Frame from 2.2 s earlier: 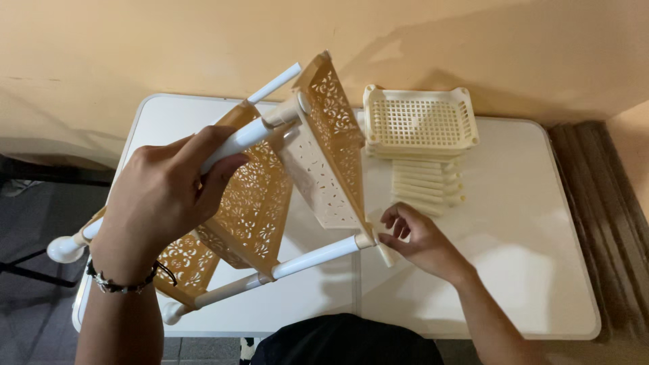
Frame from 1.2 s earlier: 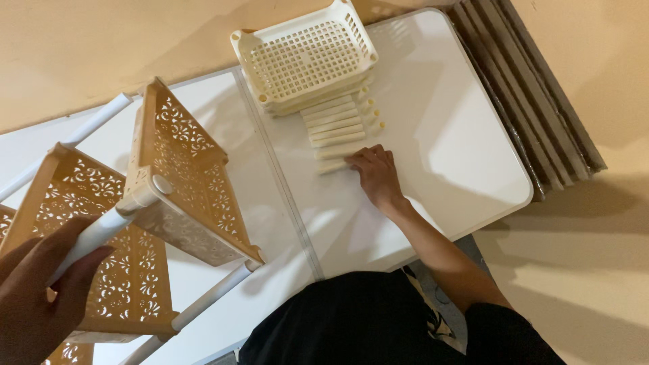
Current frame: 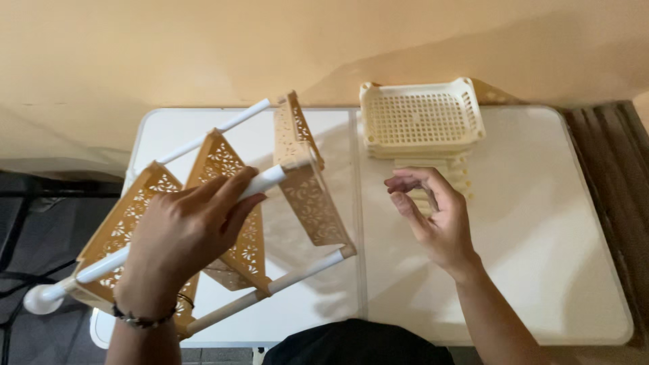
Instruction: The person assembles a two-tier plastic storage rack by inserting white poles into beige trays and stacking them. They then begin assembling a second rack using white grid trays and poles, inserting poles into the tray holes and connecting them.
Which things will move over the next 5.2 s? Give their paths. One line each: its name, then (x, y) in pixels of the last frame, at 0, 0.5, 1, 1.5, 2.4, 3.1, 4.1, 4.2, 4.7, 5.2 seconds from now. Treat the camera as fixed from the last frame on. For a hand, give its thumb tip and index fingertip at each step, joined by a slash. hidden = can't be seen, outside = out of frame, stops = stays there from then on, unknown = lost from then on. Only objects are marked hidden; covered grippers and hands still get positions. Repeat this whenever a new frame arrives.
beige three-tier rack with white poles: (225, 208) (212, 231) (216, 227) (233, 230) (241, 209) (235, 220) (245, 177) (243, 177) (248, 180) (238, 187)
left hand: (260, 200)/(251, 175) (268, 224)/(254, 189) (270, 227)/(259, 193) (281, 232)/(273, 196) (300, 245)/(305, 208) (238, 142)/(215, 105) (300, 207)/(284, 192) (314, 217)/(287, 200) (322, 236)/(297, 223) (312, 251)/(286, 242)
right hand: (390, 197)/(394, 175) (320, 197)/(320, 157) (325, 211)/(321, 171) (353, 164)/(334, 182) (354, 181)/(331, 175) (351, 274)/(341, 233) (369, 203)/(386, 171) (369, 206)/(385, 175) (412, 199)/(374, 169) (378, 223)/(356, 189)

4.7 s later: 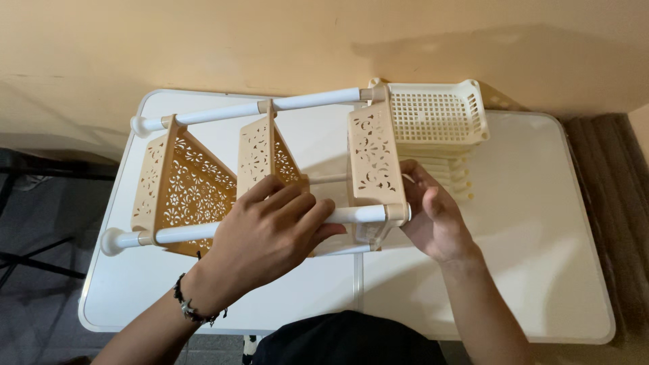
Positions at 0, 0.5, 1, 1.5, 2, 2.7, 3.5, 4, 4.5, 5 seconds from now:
beige three-tier rack with white poles: (266, 172) (255, 179) (264, 182) (268, 187) (270, 193) (265, 233) (266, 220) (269, 220) (269, 223) (274, 223)
left hand: (340, 231)/(315, 218) (327, 246)/(302, 236) (336, 247)/(309, 235) (343, 261)/(317, 248) (345, 260)/(332, 229) (310, 194)/(339, 155) (299, 219)/(340, 195) (300, 239)/(342, 209) (315, 253)/(347, 227) (312, 260)/(348, 225)
right hand: (430, 199)/(389, 167) (394, 221)/(369, 187) (441, 295)/(490, 206) (432, 261)/(470, 180) (382, 184)/(387, 148) (379, 223)/(405, 170) (488, 179)/(488, 113) (453, 201)/(436, 106) (463, 220)/(405, 131) (471, 210)/(411, 144)

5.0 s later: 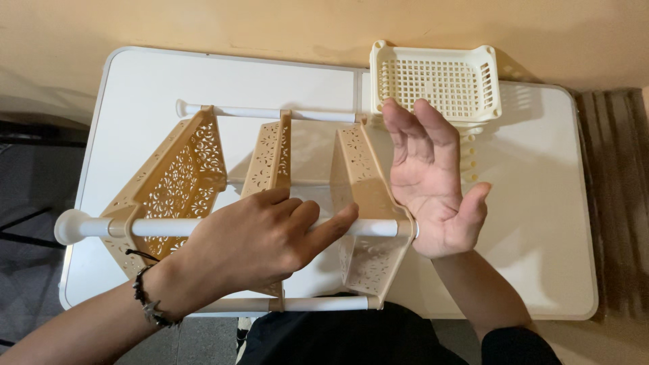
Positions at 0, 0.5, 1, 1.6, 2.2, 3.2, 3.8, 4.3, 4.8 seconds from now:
beige three-tier rack with white poles: (264, 206) (272, 191) (270, 192) (277, 194) (273, 201) (272, 182) (327, 127) (297, 124) (310, 122)
left hand: (308, 242)/(347, 205) (323, 260)/(356, 237) (319, 263)/(326, 223) (108, 46)/(158, 22) (127, 43)/(159, 21) (267, 168)/(246, 137) (254, 128)/(255, 110) (250, 150)/(245, 122) (220, 213)/(240, 173)
right hand: (488, 191)/(420, 114) (373, 180)/(365, 148) (390, 162)/(374, 146) (405, 51)/(386, 26) (408, 69)/(380, 45) (374, 205)/(354, 188) (396, 134)/(381, 117) (396, 178)/(361, 160) (394, 214)/(373, 167)

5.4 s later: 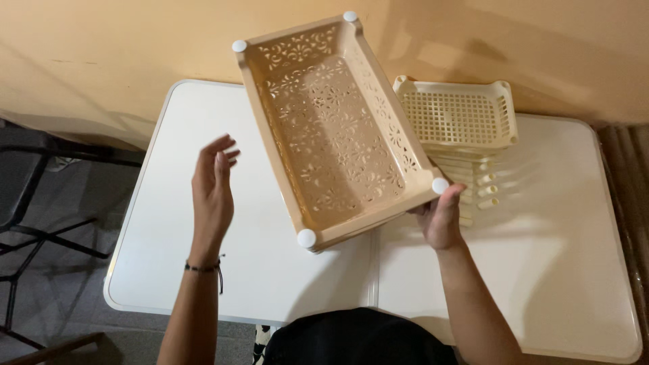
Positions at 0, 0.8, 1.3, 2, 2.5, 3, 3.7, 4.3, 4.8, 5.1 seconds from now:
beige three-tier rack with white poles: (335, 137) (312, 114) (314, 112) (265, 62) (225, 50) (223, 44) (229, 60) stops
left hand: (221, 153)/(229, 139) (222, 150)/(227, 145) (231, 154)/(232, 143) (187, 102)/(184, 89) (155, 80)/(152, 69) (148, 78)/(149, 65) (309, 194)/(296, 170) (352, 216)/(346, 189) (364, 206)/(360, 178) (362, 156)/(358, 140)
right hand: (458, 184)/(415, 158) (446, 112)/(432, 101) (384, 187)/(391, 175) (337, 121)/(343, 113) (299, 107)/(306, 101) (297, 106)/(301, 96) (336, 226)/(359, 181) (369, 226)/(399, 187) (412, 214)/(450, 180) (450, 181)/(489, 153)

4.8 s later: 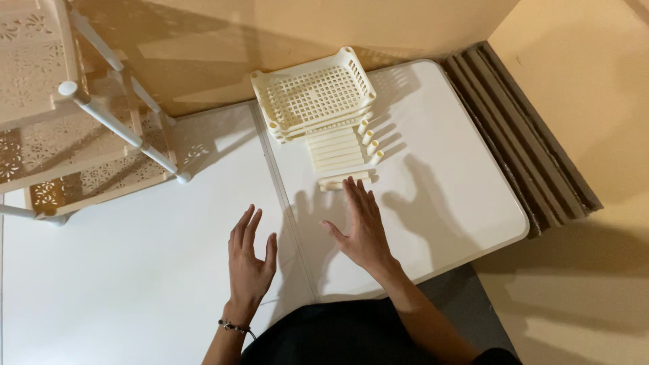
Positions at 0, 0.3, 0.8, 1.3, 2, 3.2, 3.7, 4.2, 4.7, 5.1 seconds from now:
cream grid tray: (312, 93) (312, 93) (313, 96) (314, 91) (313, 93) (325, 83) (330, 95) (311, 94) (325, 64) (355, 55)
cream grid tray: (321, 124) (321, 124) (321, 124) (321, 124) (321, 122) (329, 114) (335, 126) (316, 128) (330, 138) (322, 115)
left hand: (273, 236)/(259, 210) (253, 187)/(244, 171) (273, 123)/(251, 122) (271, 130)/(263, 131) (273, 132)/(270, 135) (308, 131)/(262, 96) (313, 147)/(281, 120) (315, 149)/(279, 118) (316, 164)/(288, 130) (306, 153)/(286, 130)
right hand: (325, 224)/(347, 180) (348, 181)/(372, 143) (360, 91)/(378, 83) (369, 85)/(374, 75) (369, 86)/(375, 80) (391, 82)/(385, 87) (396, 71)/(392, 77) (320, 124)/(309, 113) (334, 99)/(318, 97) (357, 86)/(348, 81)

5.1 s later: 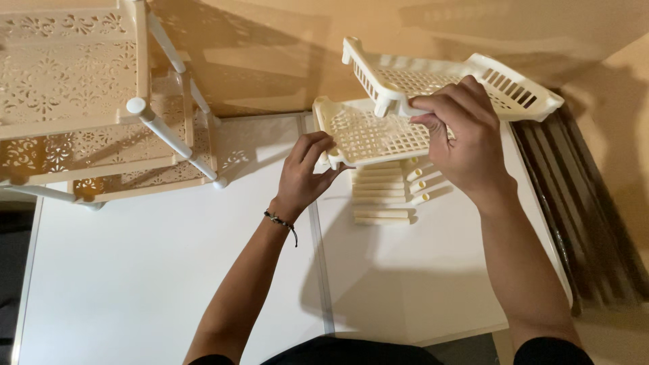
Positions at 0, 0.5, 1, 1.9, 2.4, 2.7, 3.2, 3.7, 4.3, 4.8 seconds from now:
cream grid tray: (446, 86) (455, 85) (445, 90) (350, 117) (263, 187) (248, 228) (245, 243) (267, 238) (302, 226) (337, 263)
cream grid tray: (377, 134) (371, 131) (368, 131) (370, 123) stops
short cream tube leg: hidden hidden hidden hidden hidden (427, 148) (417, 148) (429, 150) (396, 188) (380, 206)
left hand: (346, 167)/(332, 141) (337, 165)/(328, 146) (334, 161)/(324, 130) (284, 151)/(285, 137) (209, 210)/(218, 201) (199, 243)/(204, 230) (194, 254)/(197, 241) (213, 250)/(214, 240) (256, 232)/(236, 213) (301, 254)/(281, 217)
right hand: (422, 113)/(417, 106) (427, 118)/(419, 115) (423, 126)/(410, 121) (419, 159)/(421, 135) (393, 170)/(390, 166) (413, 145)/(420, 142) (408, 153)/(421, 141) (418, 149)/(433, 141) (410, 177)/(394, 167) (384, 208)/(380, 199)

